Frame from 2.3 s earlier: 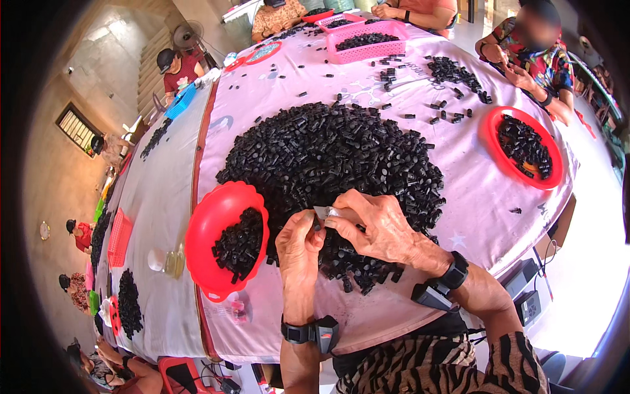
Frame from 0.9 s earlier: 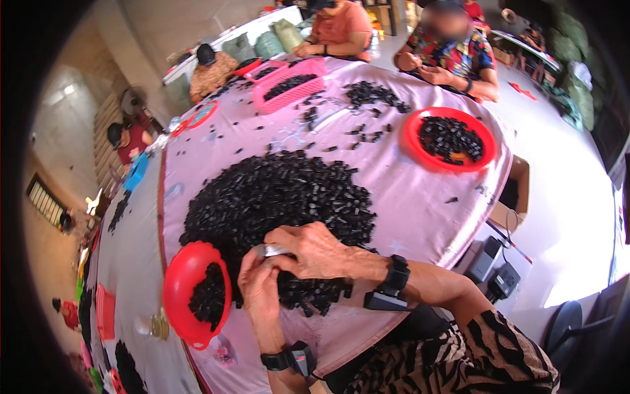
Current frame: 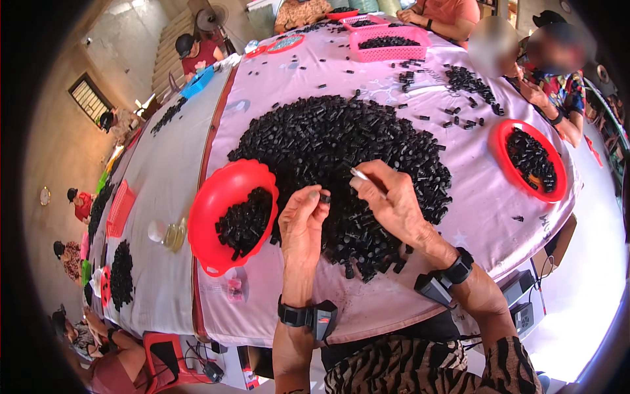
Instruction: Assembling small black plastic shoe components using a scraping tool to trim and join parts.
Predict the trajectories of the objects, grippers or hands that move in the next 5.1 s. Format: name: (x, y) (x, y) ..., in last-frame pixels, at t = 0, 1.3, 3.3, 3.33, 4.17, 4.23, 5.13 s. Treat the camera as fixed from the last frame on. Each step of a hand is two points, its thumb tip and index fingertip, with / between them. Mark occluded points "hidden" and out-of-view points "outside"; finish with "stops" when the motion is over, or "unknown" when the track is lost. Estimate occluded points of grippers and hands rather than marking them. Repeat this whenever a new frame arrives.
small knife with white-wrapped handle: (359, 175) (382, 167) (363, 185) stops
small black plastic piece: (325, 198) (262, 196) (343, 203) (344, 203) (341, 205) (341, 204) (345, 199)
left hand: (312, 196)/(316, 188) (253, 204)/(245, 199) (333, 203)/(338, 196) (332, 203)/(338, 196) (330, 203)/(334, 197) (330, 203)/(334, 198) (336, 205)/(336, 196)
right hand: (355, 181)/(358, 172) (367, 173)/(366, 175) (352, 194)/(352, 199) (352, 194)/(352, 199) (347, 199)/(351, 197) (346, 199)/(351, 197) (353, 191)/(350, 192)

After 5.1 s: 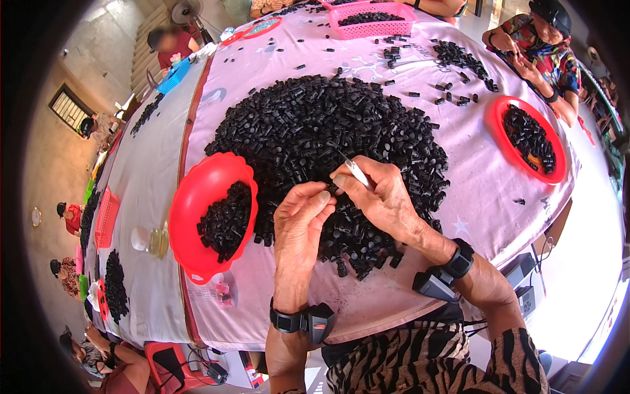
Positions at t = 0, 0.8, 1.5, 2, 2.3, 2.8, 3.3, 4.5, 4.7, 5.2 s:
small knife with white-wrapped handle: (356, 171) (338, 175) (333, 192) (334, 193) (334, 193) (332, 195) (345, 170) (347, 173) (354, 172) (351, 180)
small black plastic piece: (332, 188) (325, 187) (309, 184) (311, 184) (311, 185) (309, 187) (311, 189) (320, 187) (328, 191) (325, 192)
left hand: (322, 195)/(321, 185) (310, 192)/(315, 181) (300, 190)/(303, 172) (300, 189)/(306, 173) (300, 190)/(305, 174) (299, 191)/(304, 177) (303, 192)/(309, 175) (320, 197)/(316, 179) (326, 203)/(320, 182) (317, 195)/(318, 179)
right hand: (340, 179)/(337, 179) (335, 184)/(334, 175) (333, 196)/(337, 188) (335, 198)/(340, 189) (334, 198)/(340, 187) (335, 198)/(338, 188) (344, 175)/(351, 167) (340, 182)/(347, 169) (341, 181)/(347, 172) (339, 191)/(344, 190)

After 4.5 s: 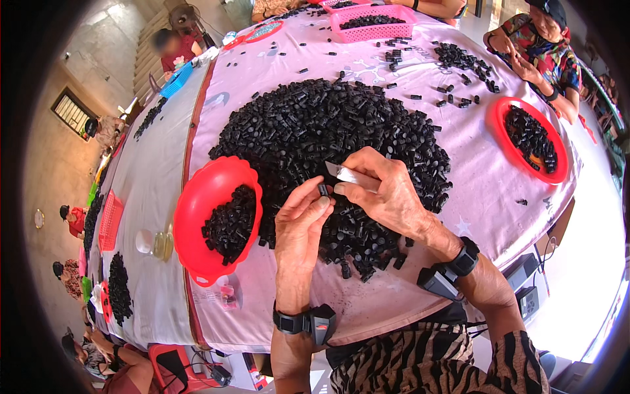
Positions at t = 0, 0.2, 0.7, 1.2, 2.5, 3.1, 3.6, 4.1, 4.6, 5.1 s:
small knife with white-wrapped handle: (349, 175) (357, 175) (353, 183) (350, 186) (350, 175) (350, 173) (353, 179) (357, 175) (338, 176) (336, 199)
small black plastic piece: hidden hidden hidden hidden (310, 204) (324, 190) (332, 192) (337, 195) (312, 189) (309, 190)
left hand: (323, 199)/(319, 182) (329, 205)/(323, 185) (321, 198)/(321, 182) (319, 199)/(325, 189) (318, 204)/(316, 189) (321, 201)/(319, 185) (330, 201)/(328, 185) (325, 198)/(331, 188) (300, 194)/(307, 175) (298, 193)/(303, 176)
right hand: (343, 185)/(350, 172) (344, 184)/(350, 175) (342, 194)/(347, 192) (332, 198)/(340, 188) (343, 184)/(352, 182) (340, 185)/(347, 183) (338, 189)/(346, 183) (343, 183)/(345, 185) (340, 182)/(336, 171) (334, 208)/(340, 192)

